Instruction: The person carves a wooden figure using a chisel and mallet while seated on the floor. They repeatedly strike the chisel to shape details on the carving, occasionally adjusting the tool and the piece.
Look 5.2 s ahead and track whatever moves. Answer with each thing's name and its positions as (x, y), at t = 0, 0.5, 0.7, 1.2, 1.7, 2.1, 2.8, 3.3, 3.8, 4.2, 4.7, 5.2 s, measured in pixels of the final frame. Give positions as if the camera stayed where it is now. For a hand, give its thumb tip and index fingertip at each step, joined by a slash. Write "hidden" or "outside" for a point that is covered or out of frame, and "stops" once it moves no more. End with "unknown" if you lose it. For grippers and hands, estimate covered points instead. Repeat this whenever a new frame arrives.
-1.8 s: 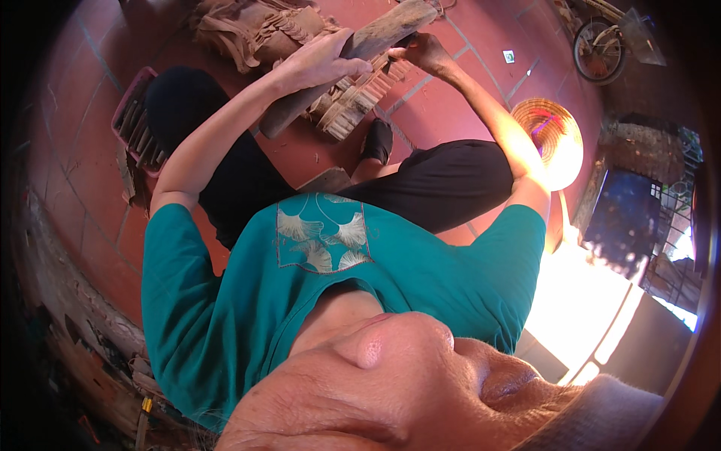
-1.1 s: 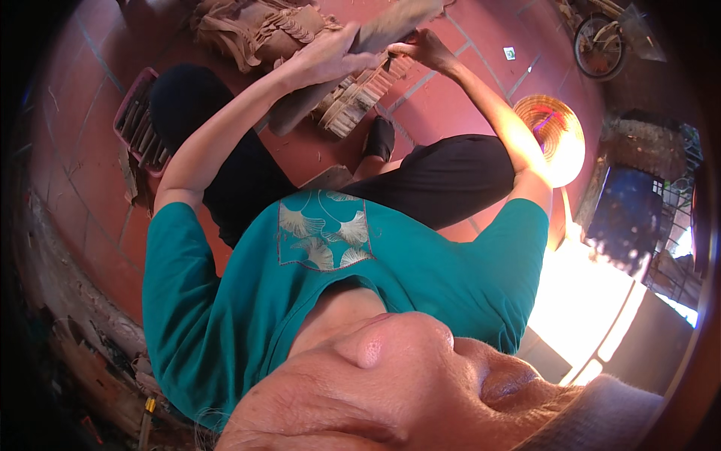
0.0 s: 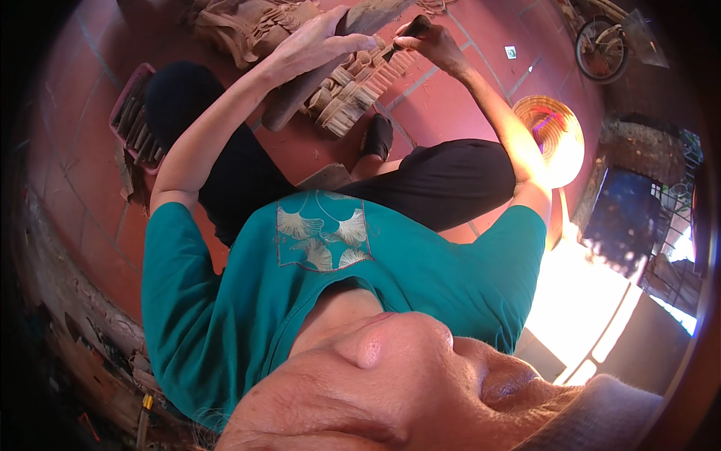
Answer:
long wooden mallet: (336, 43) (336, 43) (340, 51) (355, 58) (334, 50) (339, 48) (349, 50) (345, 37) (347, 25) (314, 23) (303, 19) (304, 19)
dark carving chisel: (407, 36) (393, 46) (386, 48) (396, 50) (407, 38) (406, 41) (398, 45) (398, 48) (395, 44) (390, 38) (406, 42) (397, 41)
left hand: (376, 44)/(356, 19) (377, 41)/(354, 16) (372, 58)/(349, 25) (377, 72)/(364, 36) (360, 49)/(345, 35) (380, 47)/(362, 32) (382, 51)/(366, 36) (387, 47)/(367, 32) (365, 42)/(349, 18) (365, 15)/outside (362, 5)/outside (355, 12)/outside
right hand: (398, 40)/(397, 36) (383, 55)/(388, 45) (377, 56)/(384, 46) (378, 55)/(385, 47) (398, 42)/(400, 41) (398, 44)/(398, 42) (389, 41)/(391, 43) (391, 42)/(391, 40) (391, 37)/(391, 37) (379, 48)/(387, 39) (398, 41)/(396, 41) (395, 35)/(393, 36)

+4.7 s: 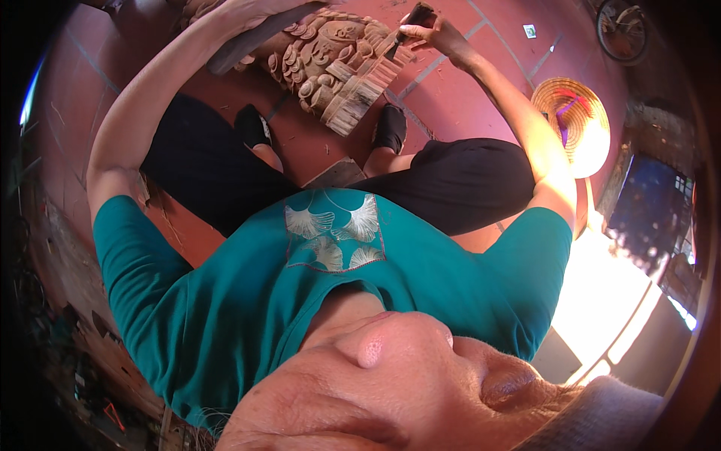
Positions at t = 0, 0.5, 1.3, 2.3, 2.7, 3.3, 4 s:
long wooden mallet: (284, 19) (286, 19) (313, 26) (310, 24) (290, 36) (269, 44) (337, 73)
dark carving chisel: (410, 27) (400, 27) (400, 30) (404, 26) (395, 31) (387, 36) (388, 45)
left hand: outside (339, 4)/outside (352, 19)/outside (372, 1)/outside (348, 4)/outside (329, 9)/outside (346, 93)/(327, 47)
right hand: (400, 27)/(400, 27) (396, 21)/(395, 22) (400, 21)/(398, 25) (395, 28)/(398, 26) (386, 42)/(389, 28) (377, 50)/(387, 37) (373, 58)/(382, 42)

